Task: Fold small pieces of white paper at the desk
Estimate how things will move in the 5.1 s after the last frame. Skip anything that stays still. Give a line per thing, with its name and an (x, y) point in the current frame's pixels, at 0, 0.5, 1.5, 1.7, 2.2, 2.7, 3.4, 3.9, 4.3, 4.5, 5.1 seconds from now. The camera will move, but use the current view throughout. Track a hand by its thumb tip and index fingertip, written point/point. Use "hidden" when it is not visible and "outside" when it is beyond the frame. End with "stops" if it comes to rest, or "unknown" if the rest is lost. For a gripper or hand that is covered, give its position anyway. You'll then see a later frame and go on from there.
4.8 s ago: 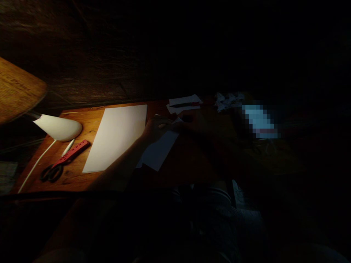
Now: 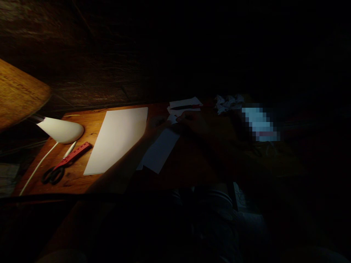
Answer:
small folded white paper piece: (172, 119) (172, 119) (173, 130) (177, 127) (177, 124) (178, 122) (176, 128) (174, 126) (176, 124) (174, 124) (172, 122)
left hand: (172, 121)/(169, 125) (171, 121)/(166, 127) (174, 129)/(172, 129) (175, 129)/(174, 129) (176, 125)/(170, 131) (175, 125)/(170, 130) (175, 129)/(171, 131) (175, 126)/(168, 130) stops
right hand: (174, 118)/(182, 123) (174, 118)/(182, 123) (173, 125)/(178, 127) (177, 122)/(182, 124) (178, 118)/(184, 122) (175, 122)/(179, 125) (174, 123)/(180, 126) (173, 123)/(179, 126) stops

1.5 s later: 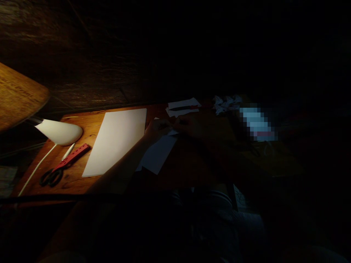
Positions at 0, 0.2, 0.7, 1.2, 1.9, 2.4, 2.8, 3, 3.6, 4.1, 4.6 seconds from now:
small folded white paper piece: (172, 131) (176, 128) (176, 125) (176, 123) (175, 129) (172, 127) (174, 125) (173, 125) (171, 123) stops
left hand: (173, 130)/(171, 130) (174, 130)/(173, 130) (175, 126)/(169, 131) (174, 126)/(169, 131) (174, 130)/(169, 131) (174, 127)/(167, 131) (174, 127)/(169, 128) (173, 125)/(169, 127) (175, 126)/(170, 127) (170, 123)/(165, 125) (168, 122)/(164, 124)
right hand: (172, 126)/(177, 128) (176, 123)/(181, 125) (176, 119)/(182, 123) (174, 123)/(177, 126) (173, 124)/(179, 127) (171, 124)/(178, 127) (172, 127)/(178, 129) (171, 128)/(175, 129) (172, 127)/(175, 129) (172, 123)/(174, 126) (173, 122)/(175, 124)

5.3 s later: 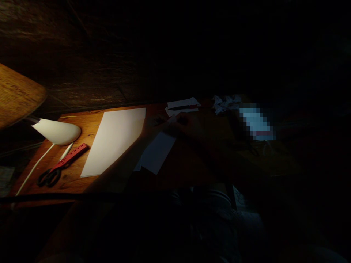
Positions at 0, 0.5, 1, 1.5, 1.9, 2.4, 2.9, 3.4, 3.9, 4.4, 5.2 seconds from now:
left hand: (171, 123)/(167, 123) (168, 127)/(169, 125) (169, 128)/(168, 127) (170, 127)/(168, 126) (171, 125)/(168, 125) (172, 125)/(168, 125) (170, 124)/(170, 118) (172, 124)/(169, 116) stops
right hand: (170, 124)/(175, 124) (170, 125)/(172, 126) (168, 125)/(172, 126) (171, 127)/(172, 126) (169, 125)/(174, 127) (171, 127)/(174, 128) (171, 125)/(171, 121) (172, 126)/(168, 117) (174, 123)/(169, 114) (176, 124)/(168, 116) (173, 126)/(170, 117)

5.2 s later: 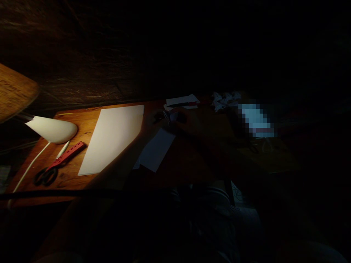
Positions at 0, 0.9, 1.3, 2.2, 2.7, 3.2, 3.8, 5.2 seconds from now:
small folded white paper piece: (170, 117) (170, 119) (169, 119) (170, 118) (170, 119) (171, 120) (171, 122) (170, 125)
left hand: (170, 119)/(167, 114) (171, 123)/(167, 117) (170, 124)/(167, 123) (171, 123)/(166, 126) (171, 123)/(166, 126) (172, 124)/(165, 128) (169, 124)/(168, 123) (167, 127)/(165, 126)
right hand: (172, 123)/(169, 114) (170, 124)/(174, 116) (168, 126)/(172, 122) (170, 123)/(173, 123) (171, 120)/(178, 122) (169, 123)/(172, 123) (169, 124)/(171, 124) (167, 129)/(170, 126)

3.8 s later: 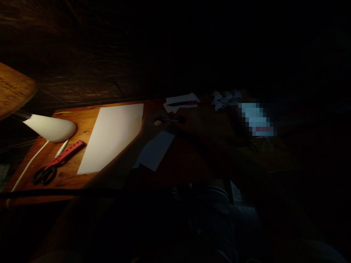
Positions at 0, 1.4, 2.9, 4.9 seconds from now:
small folded white paper piece: (171, 121) (169, 124) (170, 128) (169, 124)
left hand: (169, 123)/(168, 121) (167, 126)/(165, 124) (173, 130)/(169, 132) (173, 124)/(167, 128)
right hand: (169, 123)/(171, 122) (167, 128)/(170, 125) (167, 126)/(173, 125) (170, 115)/(171, 119)

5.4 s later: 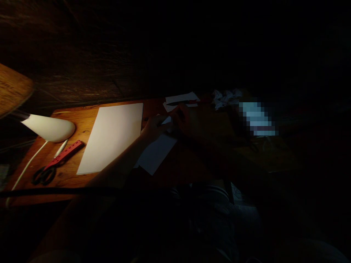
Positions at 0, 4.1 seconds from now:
right hand: (170, 112)/(173, 115) (168, 119)/(177, 122)

